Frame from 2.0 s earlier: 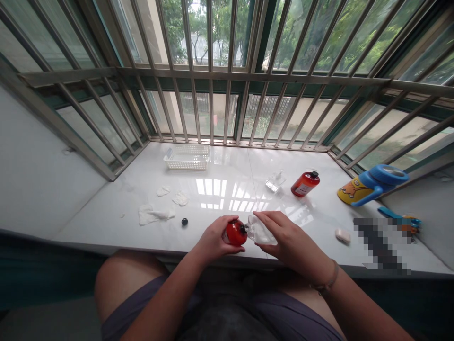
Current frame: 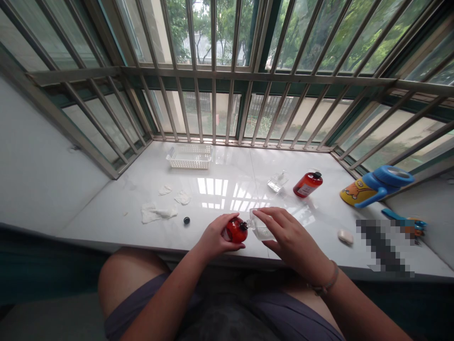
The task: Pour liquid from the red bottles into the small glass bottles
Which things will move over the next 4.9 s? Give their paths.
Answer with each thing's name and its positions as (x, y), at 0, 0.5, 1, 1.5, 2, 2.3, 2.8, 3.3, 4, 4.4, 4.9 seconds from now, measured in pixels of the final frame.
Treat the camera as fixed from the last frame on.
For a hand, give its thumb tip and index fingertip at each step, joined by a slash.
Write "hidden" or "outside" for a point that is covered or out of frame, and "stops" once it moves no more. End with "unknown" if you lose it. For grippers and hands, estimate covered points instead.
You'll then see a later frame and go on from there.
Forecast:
square clear glass bottle: (262, 226) (262, 225) (262, 224) (262, 224) (262, 223) (262, 222) (261, 220) (260, 219) (257, 216) (255, 216) (252, 216)
right hand: (271, 233)/(253, 213) (272, 232)/(254, 212) (273, 232)/(254, 212) (274, 231)/(253, 213) (271, 228)/(252, 213) (270, 228)/(252, 214) (270, 227)/(250, 214) (267, 227)/(248, 214) (265, 226)/(246, 216) (265, 224)/(243, 216) (263, 224)/(241, 216)

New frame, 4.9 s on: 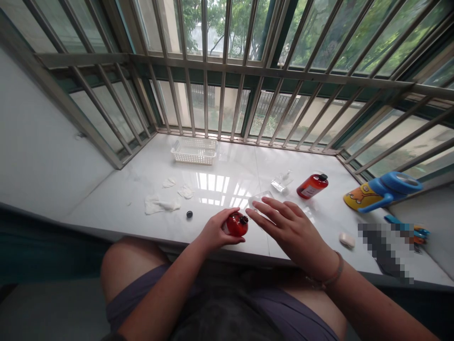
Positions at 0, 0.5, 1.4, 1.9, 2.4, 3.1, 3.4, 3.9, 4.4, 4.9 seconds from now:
square clear glass bottle: (259, 213) (257, 214) (270, 224) (267, 219) (264, 218) (260, 219) (259, 219) (257, 221) stops
right hand: (269, 222)/(248, 213) (266, 223)/(246, 211) (266, 234)/(265, 208) (264, 230)/(254, 205) (263, 228)/(250, 204) (263, 226)/(246, 207) (263, 226)/(245, 209) (263, 225)/(243, 210) stops

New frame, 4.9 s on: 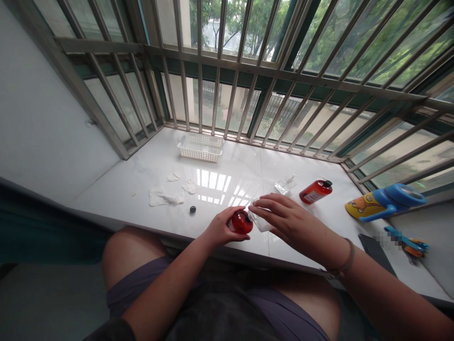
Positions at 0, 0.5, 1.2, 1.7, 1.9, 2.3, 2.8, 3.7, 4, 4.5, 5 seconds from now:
red bottle with label: (241, 222) (244, 217) (271, 207) (274, 207) (274, 207) (274, 207) (272, 205) (274, 205) (276, 206) (276, 205) (267, 202)
square clear glass bottle: (262, 221) (275, 224) (306, 223) stops
black bottle cap: (192, 209) (192, 209) (192, 209) (192, 211) (206, 212) (263, 235) (285, 196) (274, 199) (274, 199) (275, 198) hidden
left hand: (250, 242)/(246, 209) (252, 235)/(245, 206) (273, 228)/(263, 188) (192, 214)/(196, 209) (209, 216)/(211, 211) (264, 231)/(259, 232) (270, 220)/(263, 196) (278, 214)/(276, 187) (278, 214)/(276, 187) (279, 214)/(275, 185) (269, 220)/(262, 193)
right hand: (268, 222)/(248, 210) (272, 232)/(279, 209) (305, 228)/(317, 218) (312, 239)/(337, 229) (296, 243)/(307, 229) (262, 240)/(259, 229) (282, 200)/(280, 191) (278, 208)/(285, 202) (273, 208)/(284, 200) (273, 212)/(284, 203) (270, 195)/(266, 192)

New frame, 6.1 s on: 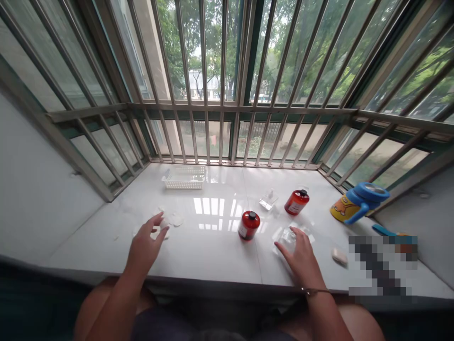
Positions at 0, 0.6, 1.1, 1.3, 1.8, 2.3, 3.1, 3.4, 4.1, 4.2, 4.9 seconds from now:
square clear glass bottle: (287, 241) (238, 263) (236, 263) (234, 264) (234, 261) (232, 260) (238, 262) (238, 265) (237, 263) stops
small white bottle top: (157, 230) (234, 256) (234, 254) (234, 256) (231, 257) (230, 256) (235, 256) stops
left hand: (167, 226)/(162, 214) (235, 265)/(233, 244) (229, 264)/(233, 246) (230, 264)/(235, 243) (239, 279)/(231, 243) (240, 271)/(237, 249) (242, 274)/(235, 248) (243, 274)/(235, 249) (242, 274)/(235, 248) (242, 273)/(235, 249) (236, 270)/(237, 250)
right hand: (280, 241)/(292, 228) (234, 271)/(239, 248) (232, 269)/(236, 250) (232, 268)/(235, 250) (228, 268)/(235, 250) (243, 263)/(241, 245) (240, 267)/(252, 248) (237, 272)/(247, 248) (244, 271)/(253, 247) (242, 271)/(250, 249) (239, 260)/(248, 255)

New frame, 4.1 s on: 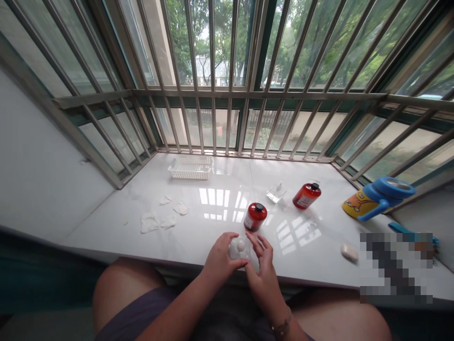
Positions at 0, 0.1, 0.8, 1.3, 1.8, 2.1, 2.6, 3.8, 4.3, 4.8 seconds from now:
red bottle with label: (306, 196) (306, 196) (306, 196) (306, 196) (306, 196) (306, 196) (301, 197) (239, 191) (239, 191) (235, 193)
square clear glass bottle: (242, 252) (243, 253) (245, 251) (307, 236) (306, 233) (306, 233) (306, 233) (306, 233) (299, 204) (296, 199)
small clear glass bottle: (275, 194) (275, 194) (275, 194) (275, 194) (275, 194) (262, 190) (222, 196) (193, 209) (193, 211) (201, 220)
black bottle cap: (314, 187) (314, 187) (314, 187) (314, 187) (314, 187) (314, 187) (314, 187) (314, 187) (314, 187) (238, 182)
small white bottle top: (240, 245) (240, 245) (243, 246) hidden hidden hidden hidden hidden hidden (300, 192)
left hand: (246, 263)/(240, 238) (246, 262)/(240, 238) (240, 258)/(242, 239) (251, 240)/(242, 220) (257, 242)/(255, 232) (234, 223)/(231, 214) (228, 205)/(218, 191) (197, 212)/(189, 203) (196, 213)/(190, 205) (203, 224)/(199, 212)
right hand: (248, 260)/(258, 238) (246, 260)/(255, 239) (243, 249)/(253, 245) (306, 231)/(314, 222) (283, 186)/(289, 178) (260, 183)/(261, 183) (295, 190)/(302, 184) (284, 208)/(286, 188) (294, 206)/(293, 198) (229, 187)/(232, 180)

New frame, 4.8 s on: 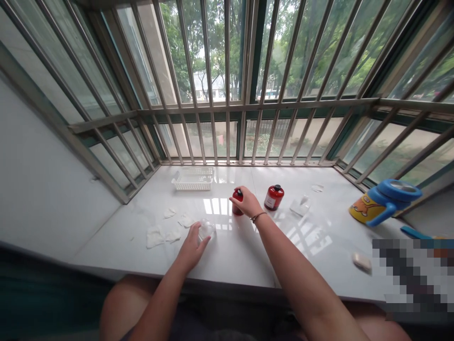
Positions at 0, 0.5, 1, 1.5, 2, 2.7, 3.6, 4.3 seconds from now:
red bottle with label: (238, 203) (260, 251) (254, 240) (249, 240) stops
small clear glass bottle: (206, 232) (205, 231) (205, 233) (205, 233) (205, 233) (205, 233) (205, 233) (221, 232)
black bottle cap: (239, 192) (261, 247) (251, 236) (249, 235) (250, 235) (216, 228) (190, 230) (190, 231)
left hand: (207, 236)/(203, 224) (208, 236)/(196, 222) (252, 243)/(254, 224) (256, 248)/(248, 228) (251, 241)/(252, 233) (214, 229)/(213, 228) (191, 231)/(189, 224) (219, 231)/(222, 221)
right hand: (231, 198)/(234, 190) (250, 253)/(254, 242) (249, 239)/(254, 224) (240, 242)/(252, 227) (243, 240)/(252, 227) (240, 242)/(252, 227) (240, 242)/(250, 231) (240, 242)/(250, 231)

